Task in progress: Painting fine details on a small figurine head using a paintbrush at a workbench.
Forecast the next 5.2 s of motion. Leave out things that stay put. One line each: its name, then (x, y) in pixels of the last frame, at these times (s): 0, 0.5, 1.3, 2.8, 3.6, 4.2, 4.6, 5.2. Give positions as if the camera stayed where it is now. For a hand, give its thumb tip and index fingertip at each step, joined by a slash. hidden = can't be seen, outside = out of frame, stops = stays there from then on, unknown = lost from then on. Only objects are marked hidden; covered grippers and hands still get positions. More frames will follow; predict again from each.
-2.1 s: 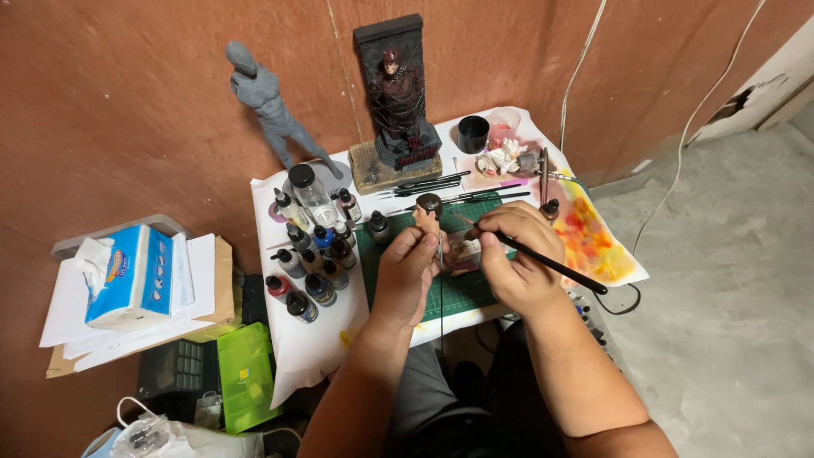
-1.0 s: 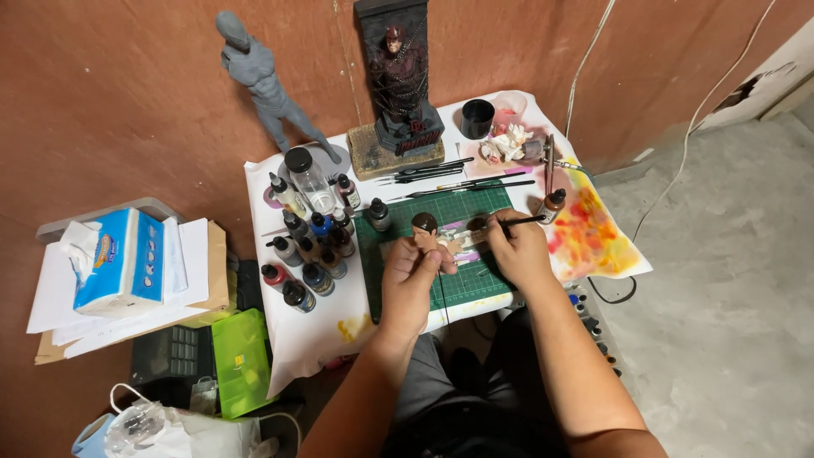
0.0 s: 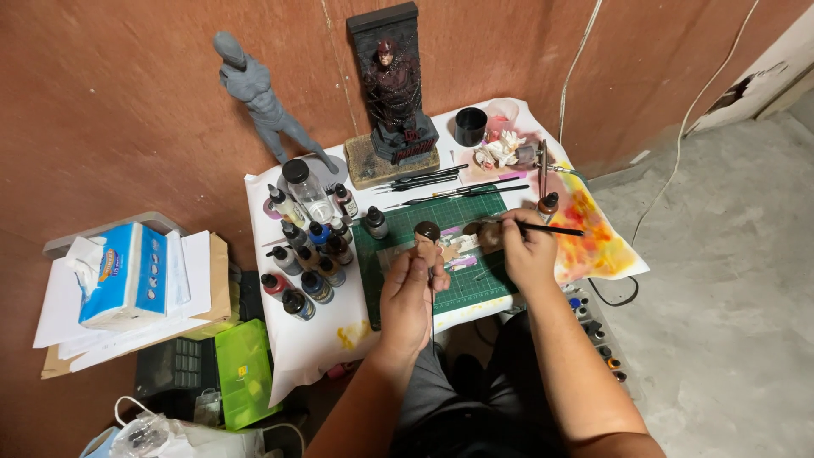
small dark-haired figurine head: (427, 239) (458, 253) (491, 295) stops
long black paintbrush: (534, 226) (615, 294) (641, 330) (634, 298) (630, 302) (626, 305) (631, 299) (631, 297)
left hand: (420, 259)/(439, 258) (462, 271)/(456, 264) (501, 316)/(489, 306) stops
right hand: (510, 221)/(504, 217) (559, 275)/(559, 264) (603, 325)/(586, 309) (569, 290)/(559, 291) (566, 293)/(555, 295) (558, 296)/(551, 298) (567, 291)/(556, 293) (569, 288)/(557, 292)

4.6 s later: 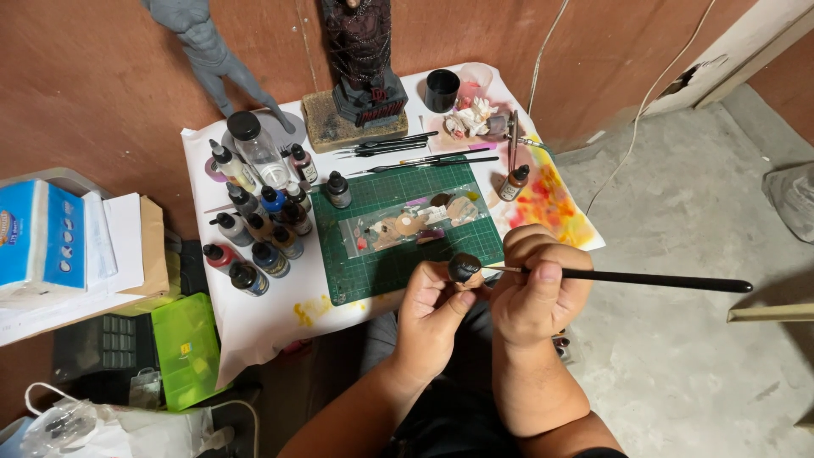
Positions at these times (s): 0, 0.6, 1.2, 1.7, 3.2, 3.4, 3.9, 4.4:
small dark-haired figurine head: (464, 270) (464, 268) (464, 270) (463, 272) (404, 259) stops
long black paintbrush: (610, 276) (610, 274) (608, 279) (602, 273) (474, 196) (484, 195) (539, 297) (514, 319)
left hand: (473, 292)/(463, 278) (473, 292)/(462, 276) (472, 293)/(462, 278) (471, 293)/(462, 281) (406, 281)/(391, 272) (406, 281)/(392, 270) (416, 282)/(399, 275) (422, 279)/(399, 277)
right hand: (547, 267)/(533, 269) (548, 264)/(534, 267) (546, 269)/(531, 272) (543, 265)/(528, 269) (451, 199)/(447, 197) (460, 199)/(455, 198) (484, 282)/(485, 272) (475, 298)/(469, 292)

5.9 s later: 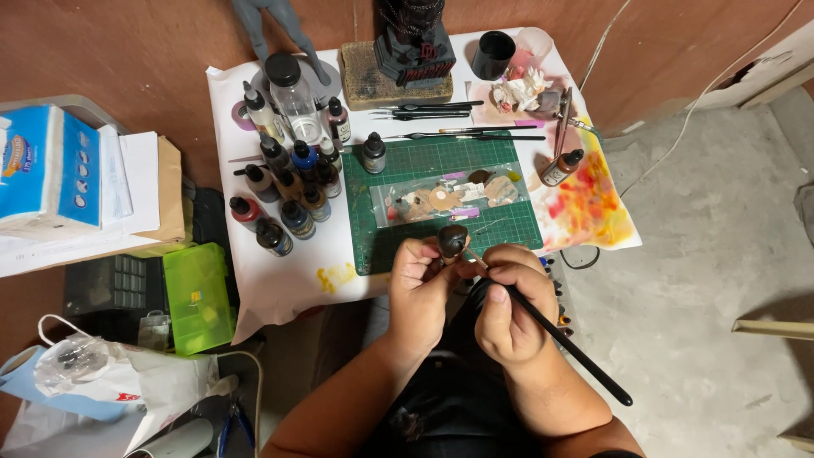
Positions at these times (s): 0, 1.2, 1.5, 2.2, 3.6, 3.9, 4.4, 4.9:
long black paintbrush: (549, 327) (556, 325) (559, 325) (569, 323) (548, 313) (543, 312) (543, 315) (538, 316)

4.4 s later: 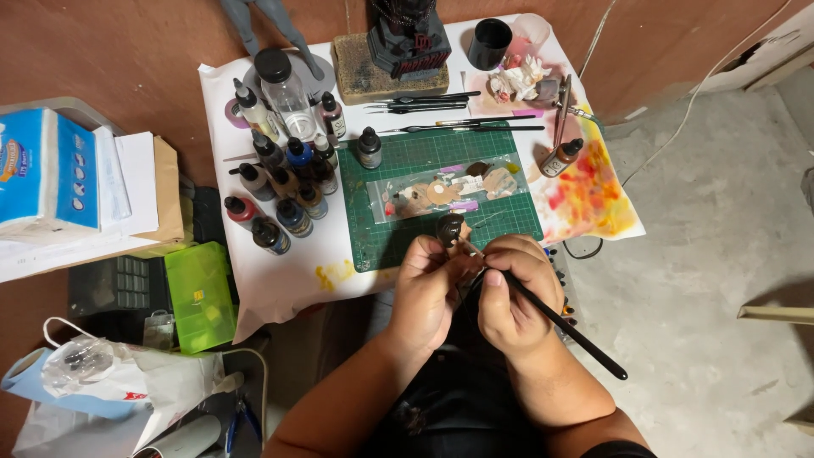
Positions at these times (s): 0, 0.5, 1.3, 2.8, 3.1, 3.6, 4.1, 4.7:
long black paintbrush: (542, 309) (536, 310) (536, 299) (536, 297) (542, 299) (532, 298) (523, 308) (521, 303)
right hand: (492, 267)/(488, 260) (486, 269)/(482, 263) (489, 258)/(487, 256) (493, 258)/(488, 255) (492, 264)/(491, 259) (483, 260)/(485, 257) (473, 267)/(475, 267) (476, 262)/(475, 262)

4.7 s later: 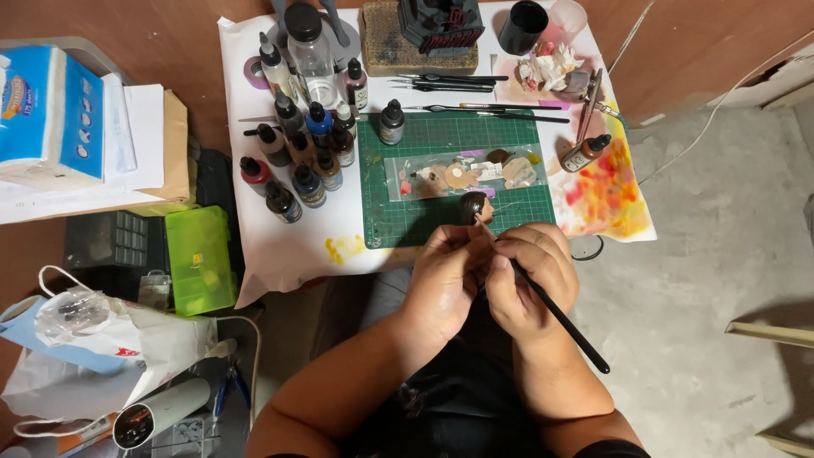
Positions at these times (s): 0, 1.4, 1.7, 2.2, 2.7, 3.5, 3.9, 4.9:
small dark-haired figurine head: (477, 209) (476, 211) (475, 210) (477, 211) (442, 215) (470, 215) (489, 210) (490, 216)
long black paintbrush: (542, 294) (543, 299) (542, 299) (546, 301) (557, 183) (619, 288) (603, 308) (599, 293)
left hand: (490, 233)/(473, 234) (490, 237)/(473, 236) (490, 238)/(471, 237) (489, 238)/(472, 237) (450, 237)/(438, 232) (473, 237)/(465, 233) (497, 236)/(483, 233) (501, 246)/(483, 242)
right hand: (499, 249)/(497, 249) (499, 250)/(495, 254) (500, 250)/(496, 254) (499, 253)/(497, 256) (529, 174)/(530, 172) (551, 249)/(557, 241) (548, 260)/(545, 254) (541, 245)/(538, 240)

